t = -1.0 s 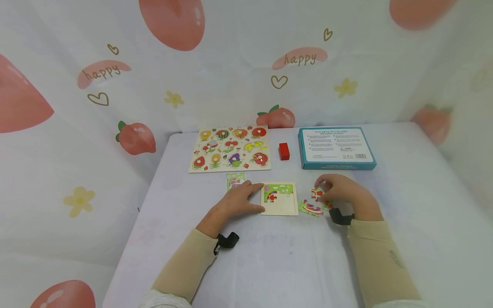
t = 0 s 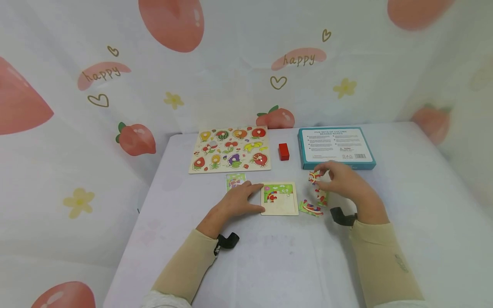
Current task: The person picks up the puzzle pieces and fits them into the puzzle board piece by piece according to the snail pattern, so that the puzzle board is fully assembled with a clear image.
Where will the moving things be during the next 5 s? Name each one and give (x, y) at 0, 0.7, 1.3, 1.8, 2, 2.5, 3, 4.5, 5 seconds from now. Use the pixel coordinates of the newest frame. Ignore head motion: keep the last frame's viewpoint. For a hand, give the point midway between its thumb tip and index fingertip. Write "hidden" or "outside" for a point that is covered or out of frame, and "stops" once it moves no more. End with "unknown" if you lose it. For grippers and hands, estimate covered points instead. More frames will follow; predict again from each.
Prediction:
red and white snail shell puzzle piece: (314, 177) (305, 176) (286, 187) (278, 192) (277, 193) (277, 195) stops
right hand: (314, 180) (305, 178) (285, 193) (279, 201) (278, 202) (278, 203) (278, 204) (298, 185) (311, 181)

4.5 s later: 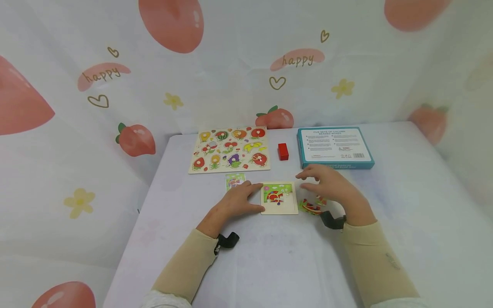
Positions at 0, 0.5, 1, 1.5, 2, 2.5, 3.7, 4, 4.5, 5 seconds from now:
white and green snail face puzzle piece: (322, 192) (322, 192) (322, 192) (322, 192) (321, 192) (320, 191) (328, 164) (314, 168) (293, 181) (289, 190)
right hand: (297, 184) (310, 180) (319, 182) (323, 188) (324, 195) (322, 197) (327, 165) (313, 167) (291, 182) (285, 191)

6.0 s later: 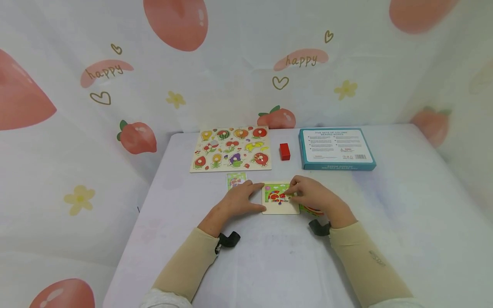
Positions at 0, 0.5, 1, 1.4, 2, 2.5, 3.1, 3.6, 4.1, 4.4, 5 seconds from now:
green corner puzzle piece with snail tail: (305, 209) (305, 209) (305, 209) (305, 209) (305, 209) (305, 209) (304, 204) (308, 194) (318, 179) (315, 174) (300, 178)
right hand: (285, 200) (285, 201) (297, 191) (308, 190) (316, 194) (309, 202) (306, 208) (307, 200) (315, 183) (314, 175) (298, 179)

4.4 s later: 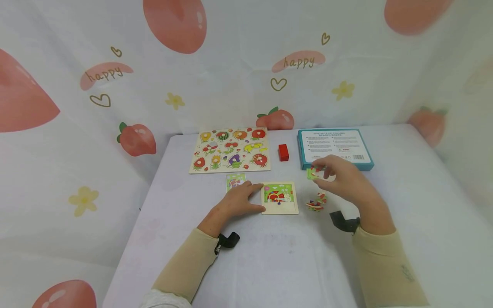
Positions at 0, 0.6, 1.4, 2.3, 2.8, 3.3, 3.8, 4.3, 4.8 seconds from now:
green corner puzzle piece with snail tail: (313, 174) (298, 178) (275, 191) (268, 204) stops
right hand: (312, 175) (296, 179) (272, 193) (267, 206) (267, 211) (270, 205) (281, 193) (297, 185) (313, 179)

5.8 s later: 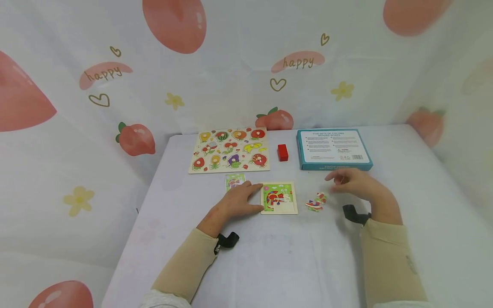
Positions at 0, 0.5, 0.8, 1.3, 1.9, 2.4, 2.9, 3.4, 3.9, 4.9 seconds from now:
purple and red striped puzzle piece: (313, 204) (313, 204) (306, 199) (304, 193) (307, 177) (303, 175) (289, 185) (278, 197) (276, 202) (277, 204)
right hand: (326, 187) (318, 204) (310, 200) (306, 197) (309, 181) (306, 178) (292, 188) (280, 199) (278, 208) (279, 211)

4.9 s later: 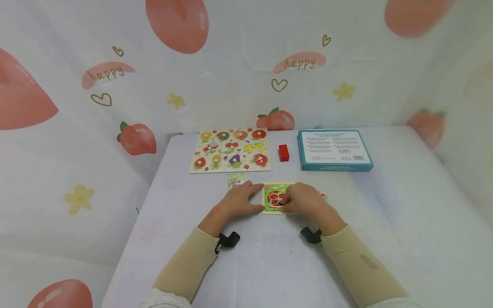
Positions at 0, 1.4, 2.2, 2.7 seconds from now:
right hand: (280, 211) (307, 192) (321, 200) (321, 200)

